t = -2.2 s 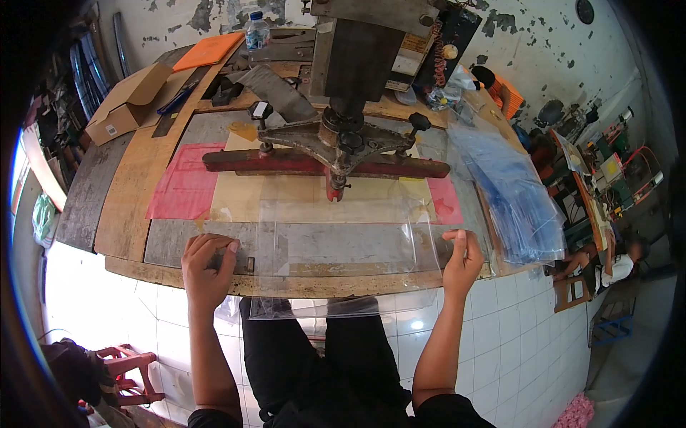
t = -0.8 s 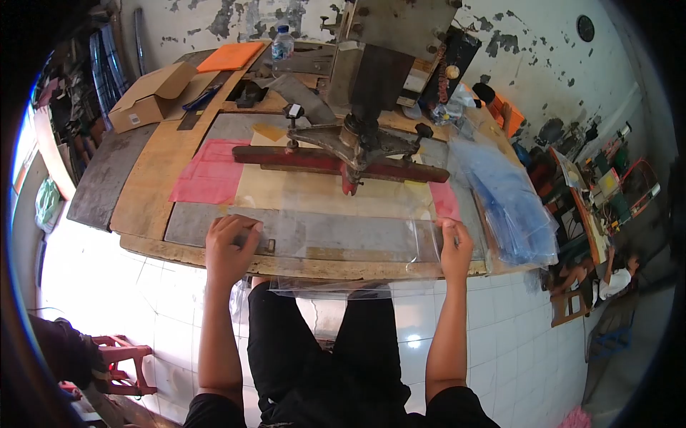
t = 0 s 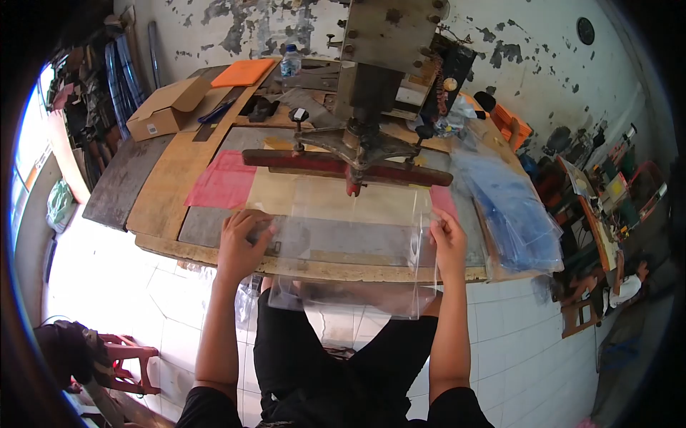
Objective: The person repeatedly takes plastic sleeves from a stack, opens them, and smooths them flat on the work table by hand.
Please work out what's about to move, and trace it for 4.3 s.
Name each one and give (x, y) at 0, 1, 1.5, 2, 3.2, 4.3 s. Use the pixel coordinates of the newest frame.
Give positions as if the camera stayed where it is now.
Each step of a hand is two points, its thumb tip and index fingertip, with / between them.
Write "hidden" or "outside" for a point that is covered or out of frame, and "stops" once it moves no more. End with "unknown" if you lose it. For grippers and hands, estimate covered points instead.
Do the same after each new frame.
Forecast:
clear plastic sleeve: (356, 253) (363, 272) (351, 328) (342, 341) (355, 327) (360, 323)
left hand: (271, 232)/(267, 221) (290, 254)/(290, 247) (336, 318)/(342, 271) (356, 317)/(357, 288) (365, 344)/(351, 334) (353, 325)/(342, 320)
right hand: (431, 223)/(430, 212) (435, 249)/(435, 227) (390, 333)/(393, 288) (385, 329)/(389, 304) (385, 323)/(386, 311) (383, 318)/(384, 310)

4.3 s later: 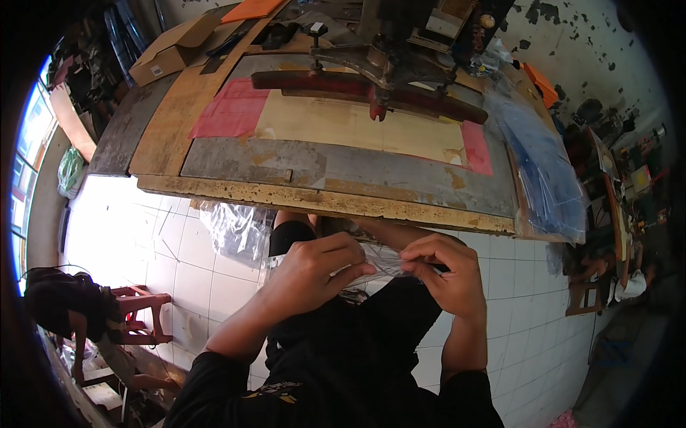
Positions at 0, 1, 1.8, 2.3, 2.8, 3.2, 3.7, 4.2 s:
clear plastic sleeve: (377, 267) (376, 278) (388, 257) (375, 255) (377, 226) (380, 223) (384, 218) (385, 220)
left hand: (369, 270)/(358, 264) (368, 281)/(357, 278) (333, 276)/(332, 264) (301, 239)/(299, 231) (324, 170)/(321, 151) (324, 178)/(333, 166) (355, 216)/(354, 169) (397, 231)/(387, 187)
right hand: (405, 264)/(407, 255) (406, 266)/(410, 254) (455, 233)/(456, 229) (469, 217)/(470, 208) (459, 187)/(457, 180) (459, 190)/(453, 181) (427, 214)/(432, 184) (408, 218)/(426, 184)

